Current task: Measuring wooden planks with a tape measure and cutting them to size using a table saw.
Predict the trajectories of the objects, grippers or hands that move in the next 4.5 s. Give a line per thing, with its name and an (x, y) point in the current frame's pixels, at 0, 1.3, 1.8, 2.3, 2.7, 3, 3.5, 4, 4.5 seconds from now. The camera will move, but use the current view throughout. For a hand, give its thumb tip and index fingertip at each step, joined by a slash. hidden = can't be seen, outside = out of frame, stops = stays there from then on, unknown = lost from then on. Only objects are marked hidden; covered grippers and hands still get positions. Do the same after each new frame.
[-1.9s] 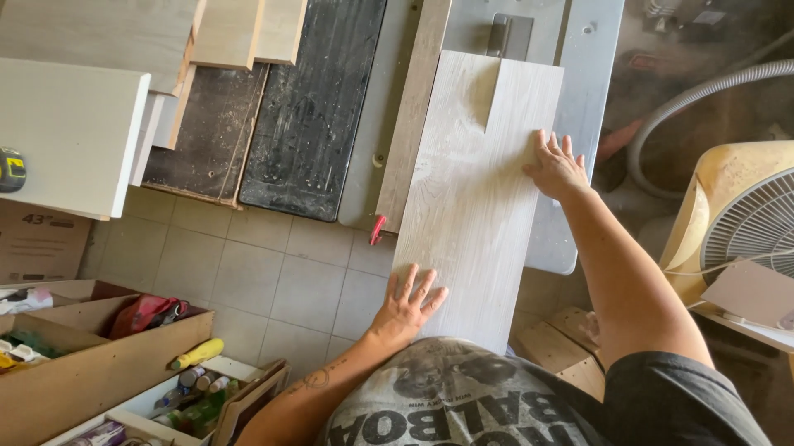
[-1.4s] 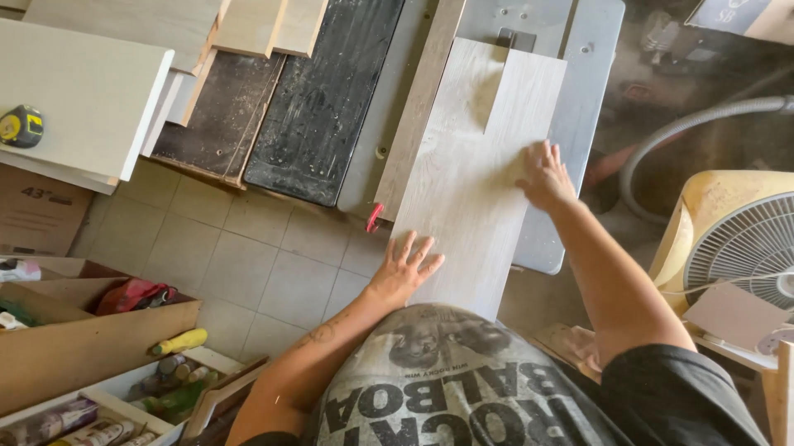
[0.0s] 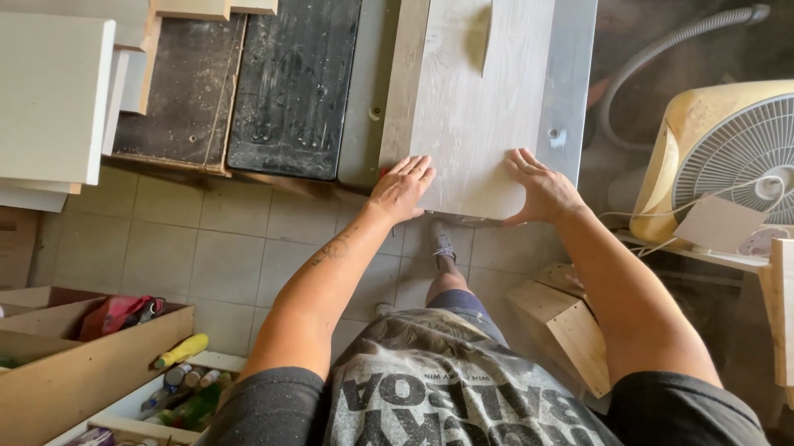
light wood-grain plank: (496, 99) (508, 41) outside outside outside outside outside (588, 17) (594, 82)
left hand: (421, 213)/(432, 171) (432, 138)/(441, 94) (436, 104)/(445, 60) (442, 73)/(451, 28) (450, 12)/outside outside outside outside outside
right hand: (502, 226)/(504, 158) (510, 146)/(514, 79) (515, 109)/(519, 41) (518, 76)/(524, 9) (553, 66)/(554, 10) (543, 49)/(572, 6) (546, 73)/(612, 28) (602, 116)/(596, 122) (611, 189)/(624, 197)

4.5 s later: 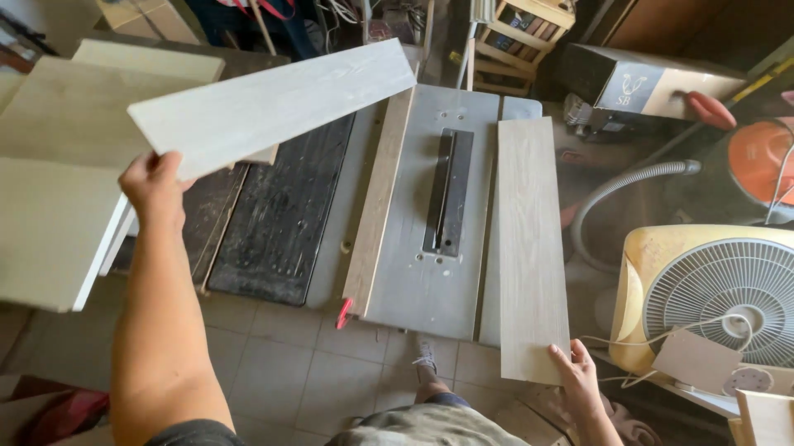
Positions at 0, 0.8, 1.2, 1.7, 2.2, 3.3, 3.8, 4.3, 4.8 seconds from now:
light wood-grain plank: (531, 245) (446, 366) (388, 367) (389, 402) (380, 404) (378, 378) (381, 363) (390, 340) (392, 317)
light wood-grain plank: (279, 105) (268, 242) stops
left hand: (180, 160)/(180, 161) (309, 411)/(296, 399) outside/(372, 420) outside outside outside outside outside/(382, 441) outside/(384, 417)
right hand: (552, 346)/(566, 354) outside outside outside/(422, 413) outside/(412, 413) (383, 426)/(415, 382) (384, 416)/(417, 372) (393, 390)/(420, 350) (396, 365)/(421, 328)

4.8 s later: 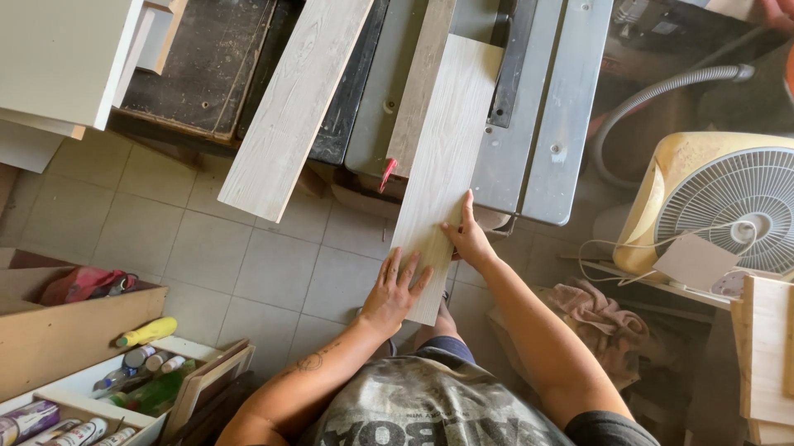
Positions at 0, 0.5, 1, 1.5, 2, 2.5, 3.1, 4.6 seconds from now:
light wood-grain plank: (444, 176) (452, 144) (460, 105) (460, 94) (475, 56) (479, 32) outside outside
left hand: (392, 308)/(431, 269) (399, 280)/(438, 240) (419, 222)/(448, 186) (419, 188)/(432, 166) (426, 165)/(439, 125) (439, 116)/(451, 75) (451, 51)/(469, 13) outside
right hand: (445, 223)/(472, 191) (440, 253)/(457, 212) (435, 243)/(444, 194) (447, 216)/(452, 167) (529, 185)/(547, 170) (559, 184)/(575, 185) (558, 189)/(575, 189) (556, 191)/(571, 193)

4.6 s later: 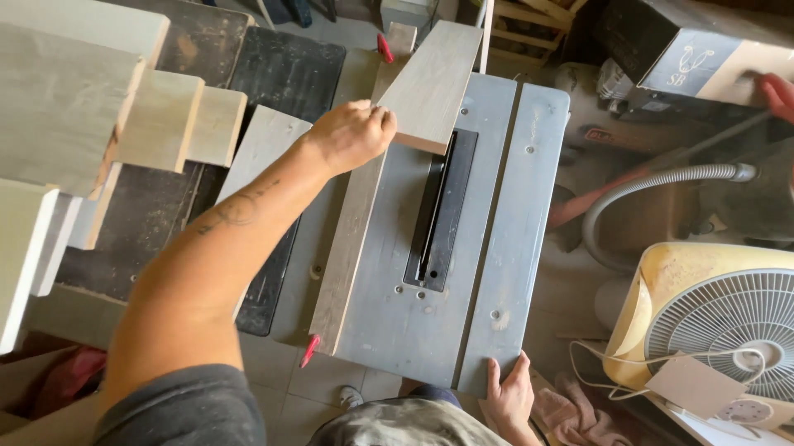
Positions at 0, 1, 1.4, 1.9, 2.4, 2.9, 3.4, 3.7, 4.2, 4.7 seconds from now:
light wood-grain plank: (431, 89) (315, 296) (234, 301) (237, 269) (277, 229) (302, 202) stops
wide wood-grain board: (60, 105) (60, 105) (60, 105) (60, 105) (60, 105) (60, 105) (60, 105) (60, 105) (25, 95) (30, 95)
left hand: (373, 115)/(380, 120) outside outside (166, 427)/(130, 367) (213, 387)/(193, 351) (124, 399)/(141, 363) outside outside outside outside
right hand: (494, 359)/(518, 350) (264, 413)/(272, 379) (192, 410)/(202, 384) (192, 374)/(212, 379) (222, 337)/(240, 335) (182, 382)/(191, 392) (57, 307)/(66, 314) (89, 237)/(98, 245) (109, 162)/(141, 164) (108, 141)/(118, 153)

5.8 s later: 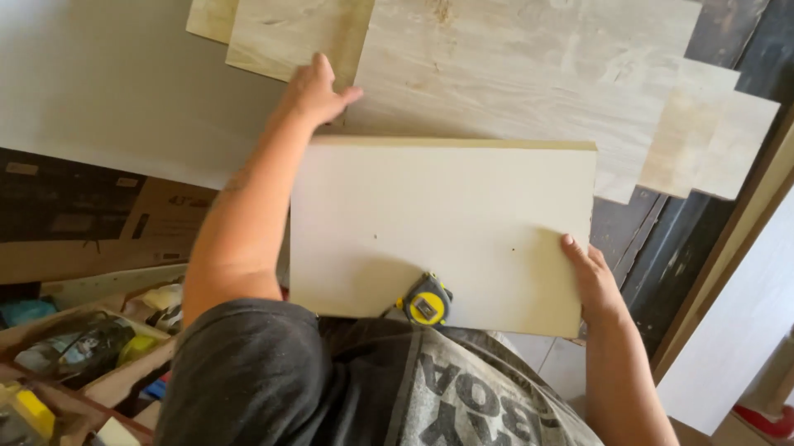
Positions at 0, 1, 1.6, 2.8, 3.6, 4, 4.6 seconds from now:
wide wood-grain board: (515, 81) (521, 44) (509, 36) outside outside outside outside
left hand: (361, 94)/(330, 85) (347, 83)/(322, 78) (422, 4)/(372, 13) outside (403, 436)/(385, 372) outside outside
right hand: (557, 237)/(550, 252) (654, 217)/(631, 225) (640, 78)/(664, 102) outside outside outside outside

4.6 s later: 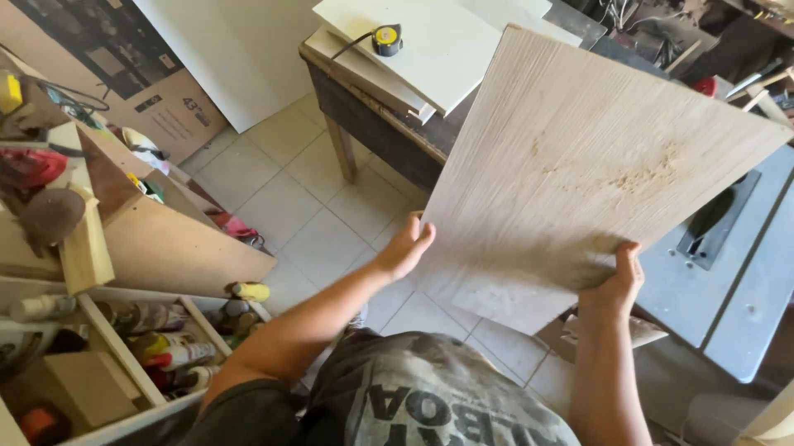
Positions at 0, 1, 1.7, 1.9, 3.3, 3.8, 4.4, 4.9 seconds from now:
wide wood-grain board: (577, 186) (563, 269) (635, 372) (660, 383) (670, 372) (669, 362) (683, 324) (692, 307)
left hand: (435, 218)/(433, 219) (433, 197)/(451, 165) (573, 335)/(540, 325) (584, 357)/(553, 341) (569, 410)/(608, 403) (563, 395)/(606, 391) (566, 366)/(617, 357) (580, 351)/(628, 340)
right hand: (636, 236)/(617, 250) (681, 343)/(669, 315) (727, 408)/(700, 421) (747, 404)/(721, 426) (694, 356)/(744, 344) (696, 345)/(748, 333) (712, 310)/(761, 299) (719, 295)/(768, 284)

